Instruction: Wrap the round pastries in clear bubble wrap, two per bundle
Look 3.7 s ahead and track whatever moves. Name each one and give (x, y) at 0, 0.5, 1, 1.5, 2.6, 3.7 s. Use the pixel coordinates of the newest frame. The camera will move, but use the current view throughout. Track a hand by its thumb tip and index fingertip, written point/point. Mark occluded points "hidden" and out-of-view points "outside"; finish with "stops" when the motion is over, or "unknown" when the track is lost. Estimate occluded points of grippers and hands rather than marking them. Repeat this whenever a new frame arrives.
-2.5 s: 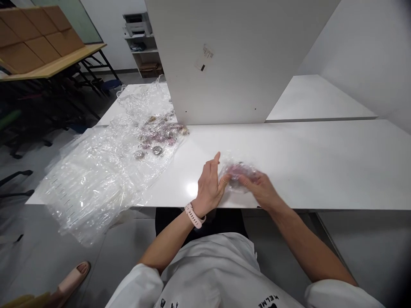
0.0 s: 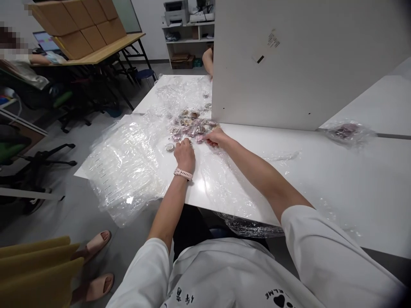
clear bubble wrap sheet: (257, 190) (259, 185) (264, 190) (254, 181) (244, 179) (255, 174)
pink round pastry: (225, 153) (268, 193) (271, 197) (269, 192) (256, 180) (257, 170)
brown round pastry: (186, 143) (213, 164) (251, 194) (246, 189) (236, 180) (241, 166)
left hand: (188, 148)/(190, 143) (244, 193)/(258, 188) (217, 216)/(248, 216) (233, 178)/(230, 182) (232, 176)/(236, 168) (252, 170)/(242, 166)

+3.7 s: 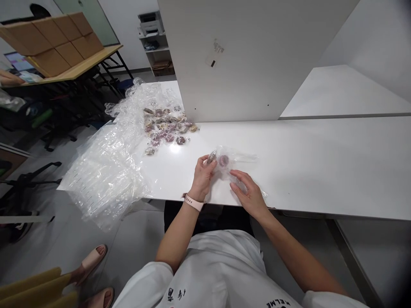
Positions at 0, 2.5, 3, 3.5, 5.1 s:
clear bubble wrap sheet: (225, 164) (301, 115) hidden hidden hidden
clear bubble wrap sheet: hidden (132, 149) (115, 119) (183, 149) (252, 181)
left hand: (217, 160)/(212, 158) (143, 134)/(143, 137) (78, 56)/(80, 53) (228, 172)/(231, 149) (147, 118)/(144, 114)
right hand: (232, 184)/(229, 173) (284, 151)/(287, 144) unknown

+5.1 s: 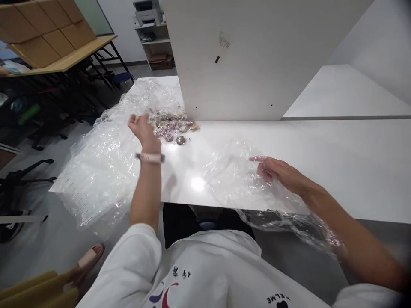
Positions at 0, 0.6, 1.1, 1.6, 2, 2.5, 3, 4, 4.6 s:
clear bubble wrap sheet: (257, 184) (239, 187) (219, 203) (235, 186) (236, 191) (232, 171) (232, 171) (238, 172) (237, 175)
dark brown round pastry: (180, 139) (180, 139) (180, 139) (180, 139) (180, 139) (180, 139) (182, 140) (245, 180) (245, 184)
left hand: (146, 116)/(142, 112) (208, 165)/(207, 172) (190, 158)/(199, 163) (174, 172)/(175, 173) (223, 209)/(227, 182) (182, 138)/(183, 136) (173, 139)/(176, 137) (214, 210)/(223, 205) (222, 211)/(233, 202)
right hand: (265, 158)/(252, 162) (270, 165)/(265, 168) (232, 173)/(215, 177) (300, 191)/(294, 187) (255, 195)/(247, 177) (238, 157)/(234, 150) (183, 144)/(183, 142) (264, 215)/(253, 211) (251, 202)/(240, 204)

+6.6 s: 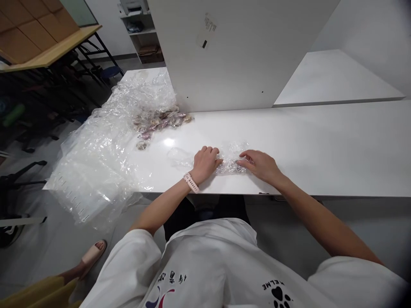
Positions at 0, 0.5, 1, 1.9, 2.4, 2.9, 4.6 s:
clear bubble wrap sheet: (226, 160) (222, 162) (224, 161) (274, 143) (308, 129) (308, 129) hidden
dark brown round pastry: (238, 169) (238, 167) (227, 166) hidden hidden hidden hidden
clear bubble wrap sheet: hidden hidden hidden hidden hidden (113, 98) (227, 167)
left hand: (222, 159)/(220, 157) (206, 161)/(205, 149) (210, 153)/(214, 153) (203, 147)/(198, 138) (139, 103)/(132, 102) (147, 115)/(146, 115) unknown
right hand: (239, 161)/(240, 160) (239, 172)/(234, 167) (233, 179)/(228, 170) (260, 145)/(261, 142) unknown

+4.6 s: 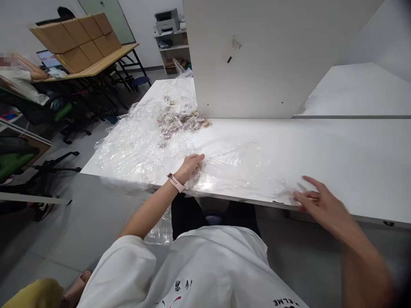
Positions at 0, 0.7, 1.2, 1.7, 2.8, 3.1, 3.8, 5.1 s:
clear bubble wrap sheet: (241, 171) (238, 170) (238, 170) (238, 170) (238, 170) (250, 172) (238, 166) (226, 169)
silver round pastry: hidden hidden hidden (191, 120) (221, 163) (233, 181) hidden (216, 170)
golden round pastry: (205, 123) (205, 123) (206, 122) (207, 122) (252, 179) (253, 178) (253, 178) (237, 170)
right hand: (301, 188)/(306, 179) (250, 160)/(248, 152) (203, 126)/(197, 118) (205, 127)/(202, 116) (253, 185)/(247, 173) (273, 205)/(264, 196) (258, 168)/(259, 169) (244, 165)/(244, 167)

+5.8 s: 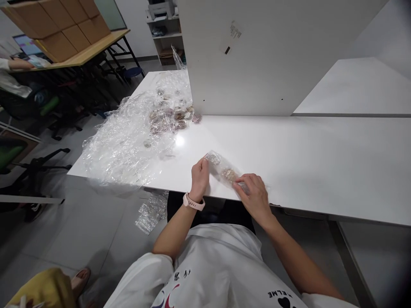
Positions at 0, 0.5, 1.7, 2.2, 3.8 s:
clear bubble wrap sheet: (225, 170) (221, 173) (313, 111) (314, 112) hidden
golden round pastry: (229, 175) (223, 182) hidden hidden hidden
left hand: (208, 157)/(213, 160) (203, 156)/(214, 162) (176, 136)/(175, 129) (168, 126)/(162, 131) (182, 192)/(183, 200)
right hand: (235, 184)/(236, 183) (239, 190)/(237, 183) (334, 97)/(333, 98) (269, 150)/(268, 141) (350, 210)/(344, 210)

